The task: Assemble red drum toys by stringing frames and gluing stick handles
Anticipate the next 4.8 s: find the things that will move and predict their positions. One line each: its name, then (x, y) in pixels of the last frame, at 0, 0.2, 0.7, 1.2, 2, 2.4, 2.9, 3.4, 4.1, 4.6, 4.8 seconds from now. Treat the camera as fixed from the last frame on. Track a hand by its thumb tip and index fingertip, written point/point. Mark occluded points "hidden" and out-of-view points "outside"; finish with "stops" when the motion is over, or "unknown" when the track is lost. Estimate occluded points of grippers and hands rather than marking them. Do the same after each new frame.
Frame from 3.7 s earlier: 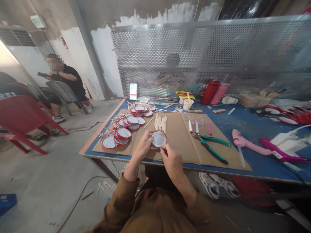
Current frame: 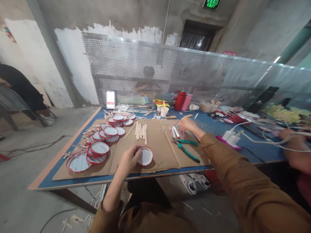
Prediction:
red-rimmed white drum frame: (144, 155) (144, 156) (144, 155) (144, 157) (144, 160) (145, 162) (146, 159) (143, 156) (145, 159) stops

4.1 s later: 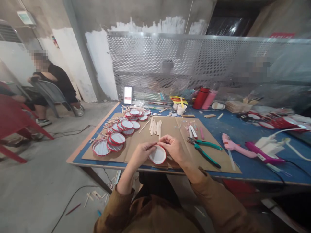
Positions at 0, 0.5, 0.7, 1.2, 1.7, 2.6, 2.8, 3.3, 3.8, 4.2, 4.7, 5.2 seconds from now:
red-rimmed white drum frame: (157, 154) (156, 154) (156, 156) (157, 156) (157, 155) (154, 147) (153, 147) (155, 150) (153, 152) stops
left hand: (156, 147)/(159, 143) (155, 147)/(157, 146) (156, 149)/(157, 149) (158, 148)/(155, 147) (155, 146)/(154, 146) (148, 141)/(148, 141) (148, 141)/(147, 140) (151, 143)/(148, 141) (150, 146)/(149, 141) (152, 145)/(152, 144) stops
right hand: (157, 143)/(160, 143) (158, 145)/(156, 146) (158, 146)/(157, 147) (163, 136)/(165, 138) (167, 150)/(165, 152) (156, 159)/(155, 158) (157, 159)/(155, 159) (160, 152)/(157, 152) (154, 144)/(152, 145) (156, 141)/(156, 142) (158, 140)/(157, 142) (182, 129)/(180, 132)

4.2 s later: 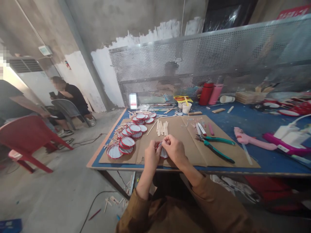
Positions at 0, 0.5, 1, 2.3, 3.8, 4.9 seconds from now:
red-rimmed white drum frame: (164, 151) (165, 152) (164, 153) (162, 145) (165, 149) (164, 145)
pink pen-shaped craft tool: (211, 129) (211, 129) (211, 129) (195, 114) (191, 117) (182, 163)
right hand: (164, 141)/(164, 142) (166, 140)/(165, 142) (188, 127)/(187, 130) (190, 119)/(194, 117) (189, 120)/(189, 120) (171, 145)/(175, 143)

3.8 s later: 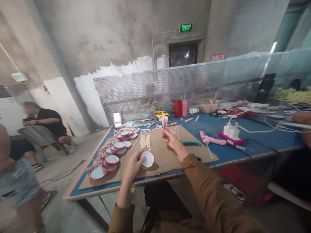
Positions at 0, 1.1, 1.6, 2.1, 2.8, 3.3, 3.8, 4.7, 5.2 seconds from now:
pink pen-shaped craft tool: (164, 127) (162, 169) (162, 148) (161, 141) (164, 140) (160, 147) (160, 148) (165, 145) (160, 139)
left hand: (146, 157)/(146, 152) (143, 158)/(144, 151) (143, 156)/(142, 150) (144, 156)/(143, 150) (142, 160)/(143, 150) stops
right hand: (164, 130)/(164, 130) (151, 155)/(155, 152) (160, 150)/(161, 150) (159, 139)/(157, 138) (161, 142)/(163, 142) (159, 147)/(159, 145) (160, 146)/(160, 146) (163, 145)/(166, 140) (152, 151)/(151, 152)

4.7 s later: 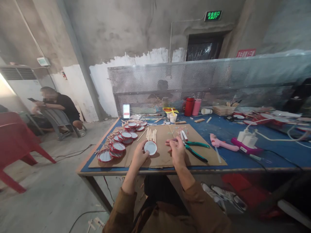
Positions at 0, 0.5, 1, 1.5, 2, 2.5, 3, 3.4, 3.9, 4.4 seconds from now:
red-rimmed white drum frame: (150, 148) (150, 149) (155, 139) (167, 129) (152, 141) (150, 143) (149, 143) stops
pink pen-shaped craft tool: (171, 141) (167, 135) stops
left hand: (147, 153)/(148, 140) (146, 153)/(148, 141) (146, 145)/(143, 139) (148, 147)/(148, 145) (148, 147)/(147, 145) (146, 146)/(144, 144) (146, 145)/(144, 143) (145, 145)/(144, 145) (145, 146)/(145, 146) (145, 146)/(142, 145)
right hand: (170, 141)/(173, 136) (158, 145)/(157, 146) (159, 138)/(160, 140) (167, 125)/(168, 126) (154, 143)/(156, 143) (153, 143)/(155, 144) (152, 144)/(154, 146) (152, 146)/(154, 140) (152, 149)/(154, 143) (152, 148)/(154, 143)

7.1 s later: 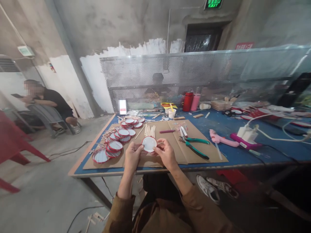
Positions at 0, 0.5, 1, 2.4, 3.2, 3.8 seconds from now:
red-rimmed white drum frame: (149, 144) (150, 144) (149, 144) (157, 148) (162, 148) (162, 148)
left hand: (144, 145)/(141, 146) (145, 145)/(141, 144) (145, 145)/(140, 144) (146, 143)/(142, 141) (152, 147)/(154, 149) (154, 141)/(155, 140)
right hand: (153, 147)/(158, 143) (154, 146)/(157, 142) (154, 146)/(157, 142) (158, 140)/(156, 140) (190, 125)/(188, 126) (180, 121)/(179, 123)

